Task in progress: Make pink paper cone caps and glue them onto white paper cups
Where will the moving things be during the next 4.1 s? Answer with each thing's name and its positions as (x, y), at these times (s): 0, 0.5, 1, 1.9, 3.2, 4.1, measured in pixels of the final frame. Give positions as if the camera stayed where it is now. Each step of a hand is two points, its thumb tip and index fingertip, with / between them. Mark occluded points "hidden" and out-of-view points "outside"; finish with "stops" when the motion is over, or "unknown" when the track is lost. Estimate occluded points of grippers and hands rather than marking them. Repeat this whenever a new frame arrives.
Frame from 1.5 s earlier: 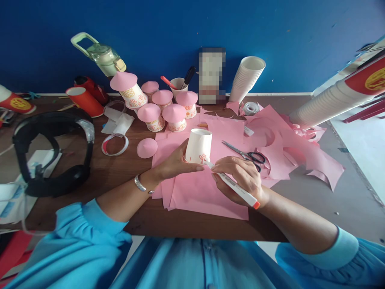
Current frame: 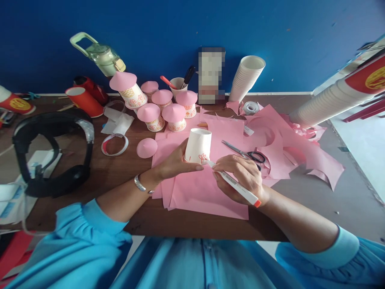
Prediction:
left hand: (206, 168)/(204, 147) (207, 167)/(203, 149) (207, 167)/(204, 147) (199, 164)/(205, 147) (206, 161)/(205, 148) (207, 162)/(206, 146)

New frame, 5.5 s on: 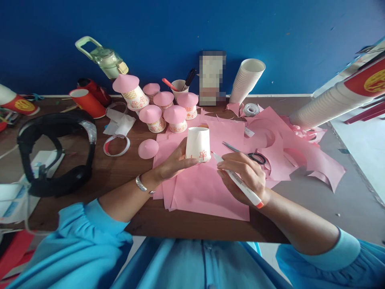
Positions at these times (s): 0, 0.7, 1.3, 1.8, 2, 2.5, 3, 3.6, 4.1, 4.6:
white marker with red end: (237, 181) (233, 179) (232, 180) (239, 179) (242, 179) (234, 185) (232, 186) (230, 185) stops
left hand: (201, 160)/(205, 141) (206, 168)/(206, 152) (207, 165)/(208, 145) (208, 168)/(207, 151) (208, 167)/(207, 151) (211, 166)/(207, 150) (212, 168)/(206, 152) (213, 169)/(206, 156) (214, 171)/(207, 156) (213, 172)/(207, 156)
right hand: (221, 168)/(217, 167) (219, 171)/(214, 166) (218, 173)/(213, 167) (220, 174)/(216, 166) (223, 173)/(219, 167) (216, 173)/(213, 171) stops

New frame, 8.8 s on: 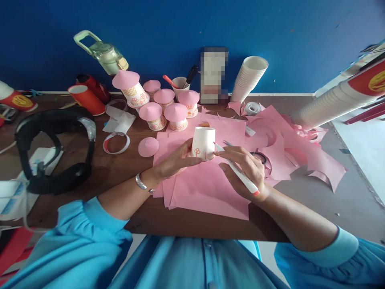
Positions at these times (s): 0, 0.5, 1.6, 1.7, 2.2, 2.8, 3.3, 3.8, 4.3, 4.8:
white marker with red end: (237, 170) (237, 176) (229, 181) (229, 181) (229, 181) (229, 181) (229, 181) (230, 179) stops
left hand: (209, 160)/(213, 146) (211, 164)/(206, 143) (213, 168)/(205, 151) stops
right hand: (222, 163)/(217, 155) (221, 169)/(216, 164) (216, 172)/(212, 171) (216, 171)/(212, 172) (215, 171)/(212, 172) (215, 170)/(212, 172) (216, 170)/(213, 172) (217, 168)/(214, 169) stops

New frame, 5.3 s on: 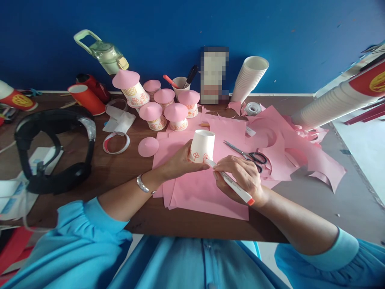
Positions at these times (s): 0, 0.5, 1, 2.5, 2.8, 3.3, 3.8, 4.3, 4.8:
white marker with red end: (230, 181) (229, 183) (230, 182) (230, 183) (235, 182) (235, 175) (236, 181) (233, 183) (232, 183)
left hand: (214, 167)/(206, 151) (214, 166)/(205, 153) (216, 167)/(205, 155) (217, 167)/(205, 155) (212, 165)/(203, 144) (211, 162)/(211, 145) (212, 166)/(208, 151) stops
right hand: (218, 169)/(214, 172) (217, 170)/(214, 174) (217, 169)/(214, 173) (217, 171)/(213, 175) (220, 170)/(216, 170) (221, 166)/(217, 162) (221, 170)/(217, 170) (219, 173)/(213, 174) (217, 171)/(215, 174)

